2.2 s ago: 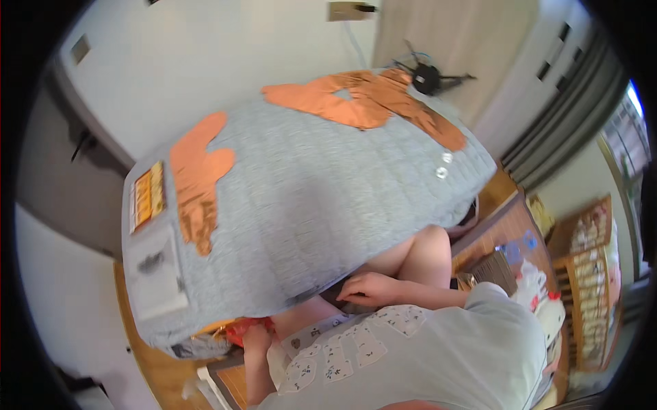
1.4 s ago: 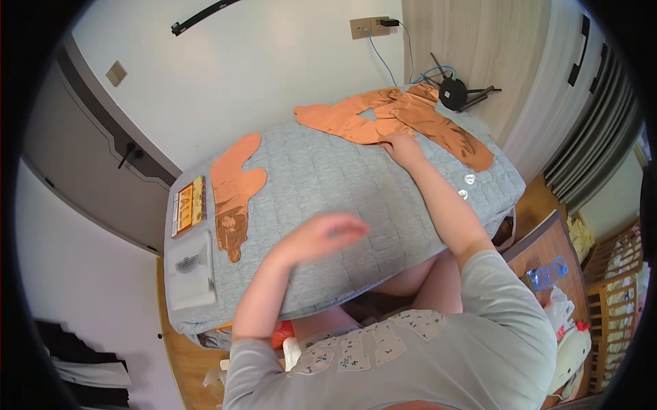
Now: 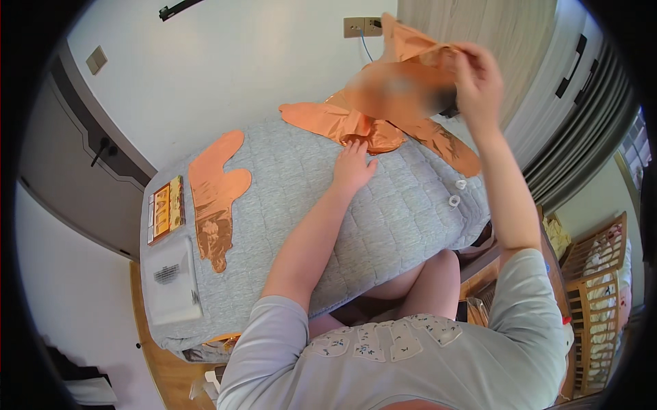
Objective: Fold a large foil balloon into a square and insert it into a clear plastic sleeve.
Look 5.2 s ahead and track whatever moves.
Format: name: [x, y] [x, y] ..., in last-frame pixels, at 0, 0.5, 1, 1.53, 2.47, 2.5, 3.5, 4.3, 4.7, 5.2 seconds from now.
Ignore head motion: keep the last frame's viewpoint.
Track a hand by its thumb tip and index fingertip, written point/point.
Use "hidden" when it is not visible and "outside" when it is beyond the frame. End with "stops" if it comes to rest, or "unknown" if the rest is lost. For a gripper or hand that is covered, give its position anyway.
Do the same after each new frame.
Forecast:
copper foil letter A balloon: [411, 67] [472, 320] [355, 247] [308, 222] [279, 222] stops
copper foil letter F balloon: [215, 195] [215, 195] [215, 195] [215, 195] [219, 194] [219, 195] [310, 147] [314, 215] [317, 194] [317, 194]
left hand: [374, 161]/[364, 142] [416, 243]/[441, 172] [338, 310]/[314, 241] [255, 243]/[242, 223] [232, 261]/[206, 250] [232, 261]/[206, 250] [268, 279]/[258, 263] [279, 299]/[264, 274] [350, 253]/[358, 228] [452, 168]/[450, 159]
right hand: [455, 52]/[452, 44] [566, 248]/[588, 251] [292, 135]/[289, 121] [335, 210]/[335, 186] [228, 247]/[227, 238] [228, 246]/[227, 237] [346, 203]/[340, 198] [362, 292]/[344, 267] [476, 172]/[472, 165] [463, 160]/[461, 161]

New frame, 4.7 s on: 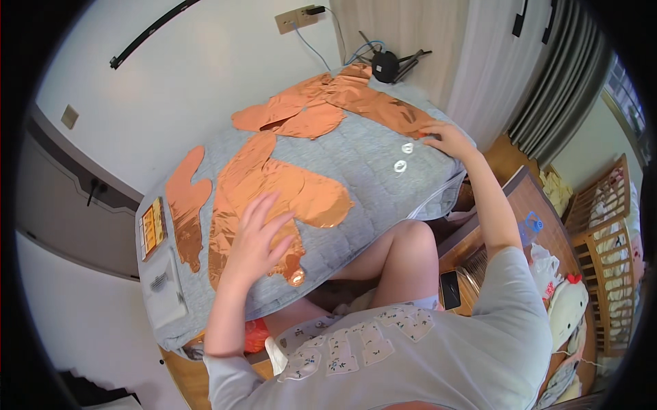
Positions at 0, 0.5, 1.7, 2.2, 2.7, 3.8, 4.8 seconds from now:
copper foil letter L balloon: [382, 107] [377, 105] [370, 102] [358, 100] [359, 55] [257, 161] [260, 170]
left hand: [289, 238]/[290, 214] [397, 134]/[395, 126] [405, 125]/[400, 121] [400, 121]/[397, 113] [394, 133]/[369, 116] [217, 160]/[217, 146] [250, 212]/[231, 187]
right hand: [429, 133]/[423, 127] [416, 124]/[416, 126] [415, 121]/[413, 122] [410, 123]/[409, 122] [413, 31]/[416, 29] [289, 224]/[277, 215] [295, 208]/[289, 197]

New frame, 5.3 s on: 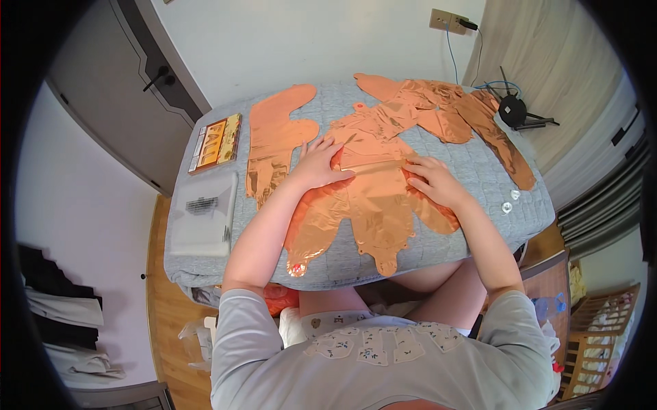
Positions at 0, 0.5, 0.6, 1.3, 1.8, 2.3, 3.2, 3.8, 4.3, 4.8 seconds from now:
copper foil letter A balloon: [323, 205] [323, 205] [323, 205] [323, 205] [323, 205] [323, 205] [321, 207] [342, 201] [350, 187] [352, 187]
copper foil letter L balloon: [374, 133] [373, 137] [371, 139] [377, 140] [374, 137] [380, 126] [341, 137] [347, 135] stops
right hand: [413, 181]/[407, 166] [415, 178]/[407, 164] [415, 178]/[407, 164] [416, 177]/[407, 165] [416, 180]/[408, 166] [413, 114]/[415, 119] [356, 120]/[365, 110] [439, 182]/[449, 183] [387, 153]/[386, 150] [375, 160]/[374, 136]

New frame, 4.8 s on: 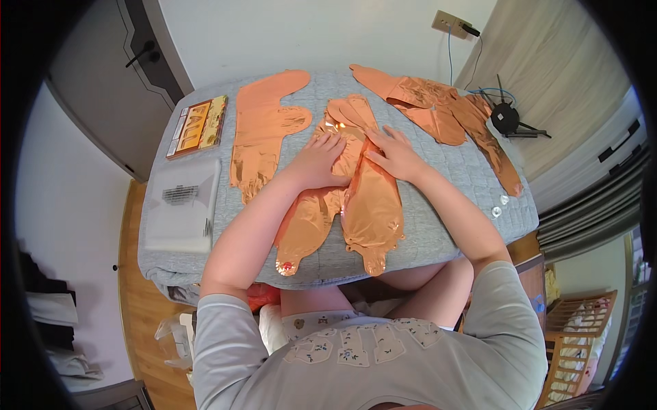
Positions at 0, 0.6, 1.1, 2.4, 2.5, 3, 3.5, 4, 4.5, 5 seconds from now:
copper foil letter A balloon: [344, 182] [344, 183] [328, 178] [330, 177] [331, 176] [333, 163] [336, 173] [333, 178] [337, 171] [331, 165]
copper foil letter L balloon: [348, 128] [348, 128] [365, 118] [350, 133] [351, 128] [359, 127] stops
left hand: [346, 182]/[343, 138] [344, 179]/[339, 136] [345, 144]/[346, 136] [374, 118]/[360, 110] [378, 104]/[364, 104] [378, 205]/[386, 195] [381, 238]/[394, 219] [323, 225]/[337, 213] [374, 216]/[392, 194] [359, 223]/[360, 175]
right hand: [368, 155]/[368, 131] [357, 159]/[368, 129] [352, 159]/[367, 129] [349, 162]/[365, 130] stops

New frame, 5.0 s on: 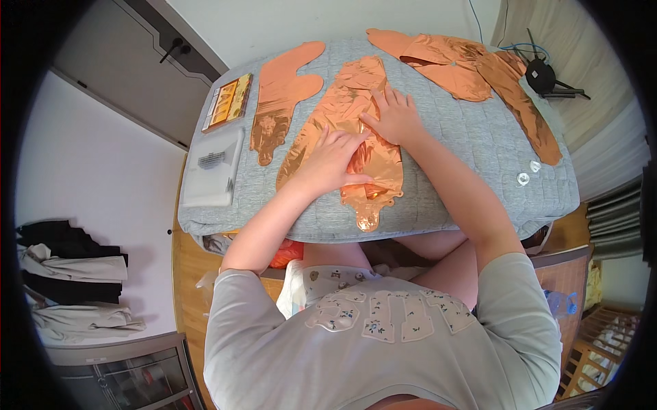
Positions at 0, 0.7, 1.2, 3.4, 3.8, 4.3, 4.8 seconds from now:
copper foil letter A balloon: [337, 125] [335, 131] [330, 141] [376, 152] [374, 136] [367, 129] [373, 131]
left hand: [367, 182]/[366, 133] [366, 197]/[360, 150] [289, 192]/[273, 185] [368, 145]/[365, 108] [361, 129]/[364, 102] [340, 113]/[339, 91] [357, 126]/[361, 98]
right hand: [362, 115]/[376, 88] [356, 125]/[376, 88] [357, 124]/[377, 89] [372, 121]/[371, 109] [361, 196]/[344, 164] stops

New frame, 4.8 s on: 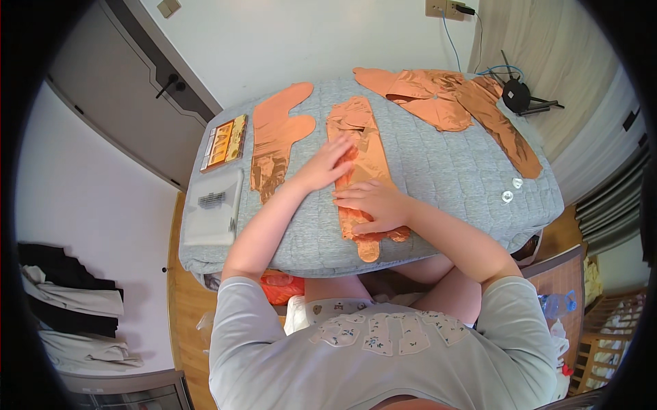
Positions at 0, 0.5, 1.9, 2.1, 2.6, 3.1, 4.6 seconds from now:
copper foil letter A balloon: [364, 169] [366, 181] [366, 179] [367, 178] [366, 180] [366, 176] [372, 214]
copper foil letter F balloon: [368, 247] [371, 249] [379, 250] [380, 251] [381, 253] [377, 253] [377, 306]
left hand: [349, 165]/[351, 137] [361, 187]/[359, 149] [366, 189]/[362, 147] [367, 191]/[362, 147] [366, 191]/[363, 147] [367, 192]/[360, 146] [348, 260]/[373, 231]
right hand: [354, 233]/[338, 203] [407, 189]/[396, 171] [378, 204]/[375, 196] [384, 206]/[380, 190] [388, 227]/[371, 170] [402, 184]/[387, 179] [402, 247]/[387, 227]

